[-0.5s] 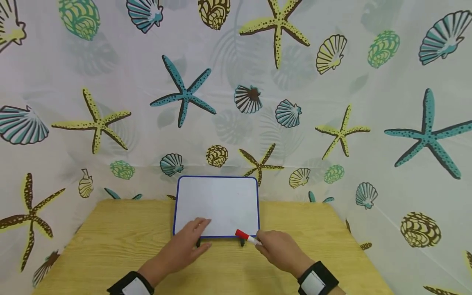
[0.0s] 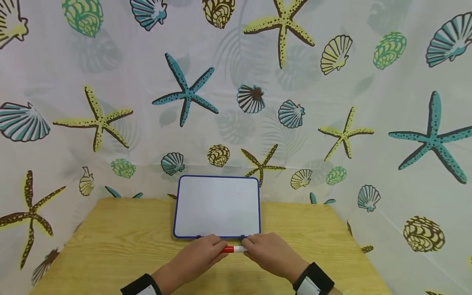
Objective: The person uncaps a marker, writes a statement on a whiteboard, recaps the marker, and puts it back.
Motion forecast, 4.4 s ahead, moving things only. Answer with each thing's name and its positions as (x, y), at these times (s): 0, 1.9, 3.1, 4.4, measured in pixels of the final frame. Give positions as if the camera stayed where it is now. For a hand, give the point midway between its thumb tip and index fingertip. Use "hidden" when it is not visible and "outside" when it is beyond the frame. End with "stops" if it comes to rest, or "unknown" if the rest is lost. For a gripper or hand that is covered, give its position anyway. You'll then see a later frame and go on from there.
white marker with red end: (246, 249) (272, 240) (269, 241) (267, 245)
red marker cap: (228, 249) (184, 227) (152, 243) hidden
left hand: (229, 247) (186, 228) (159, 243) (167, 232)
right hand: (246, 247) (273, 242) (267, 243) (264, 246)

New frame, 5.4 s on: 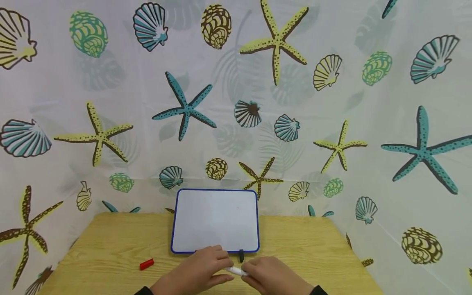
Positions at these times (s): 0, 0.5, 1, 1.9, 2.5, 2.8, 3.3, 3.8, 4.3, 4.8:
white marker with red end: (242, 273) (242, 276) (231, 246) (248, 252) (248, 253) (248, 250) (246, 244) (236, 229) (215, 216) (198, 207)
left hand: (235, 268) (234, 271) (221, 250) (233, 254) (232, 254) (217, 237) (181, 216) stops
right hand: (245, 274) (245, 274) (255, 243) (231, 249) (230, 250) (232, 246) (231, 240) (222, 225) (203, 211) (190, 203)

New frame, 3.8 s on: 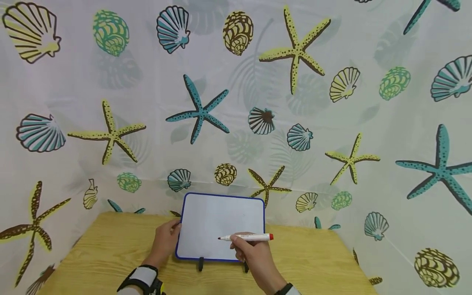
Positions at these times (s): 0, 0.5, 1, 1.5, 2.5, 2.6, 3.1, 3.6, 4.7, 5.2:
white marker with red end: (246, 238) (224, 222) (206, 212) (200, 207) (198, 206) (198, 206) (198, 209) (197, 217) (200, 213) (198, 211)
right hand: (232, 232) (212, 217) (198, 207) (193, 202) (191, 201) (191, 201) (191, 205) (188, 214) (191, 210) (189, 208)

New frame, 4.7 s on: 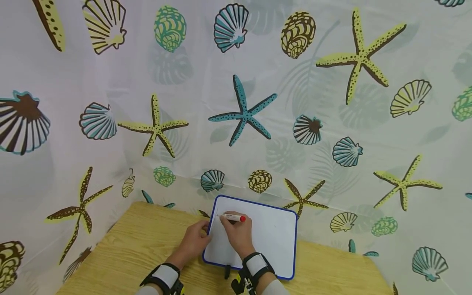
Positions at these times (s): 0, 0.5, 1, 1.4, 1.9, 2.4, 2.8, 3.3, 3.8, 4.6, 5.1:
white marker with red end: (232, 217) (230, 216) (230, 216) (236, 216) (238, 216) (239, 211) (238, 211) (236, 215) (234, 224) (237, 225) (240, 219)
right hand: (223, 213) (221, 211) (222, 210) (227, 211) (230, 212) (231, 207) (231, 206) (229, 212) (227, 221) (228, 220) (232, 215)

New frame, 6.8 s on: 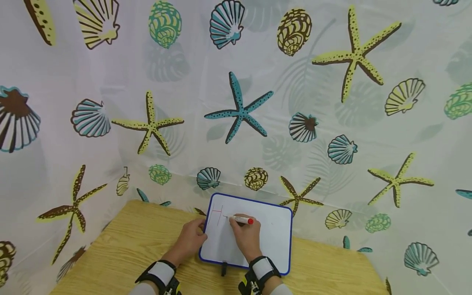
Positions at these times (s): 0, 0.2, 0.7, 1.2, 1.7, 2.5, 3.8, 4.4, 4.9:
white marker with red end: (240, 220) (241, 219) (242, 216) (240, 215) (236, 218) (238, 223) (243, 224) (248, 214) (247, 212)
right hand: (232, 214) (233, 214) (234, 210) (231, 209) (228, 212) (229, 218) (235, 219) (238, 208) (239, 205)

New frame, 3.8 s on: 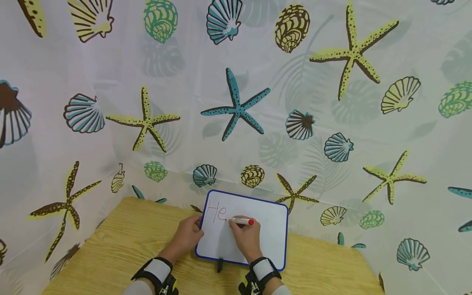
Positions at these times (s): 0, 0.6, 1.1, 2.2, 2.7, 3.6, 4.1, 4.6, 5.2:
white marker with red end: (240, 221) (245, 211) (243, 209) (242, 220) (243, 219) (251, 210) (249, 209) (248, 210) (247, 217)
right hand: (231, 216) (235, 206) (235, 203) (233, 216) (234, 217) (241, 203) (240, 203) (240, 207) (239, 216)

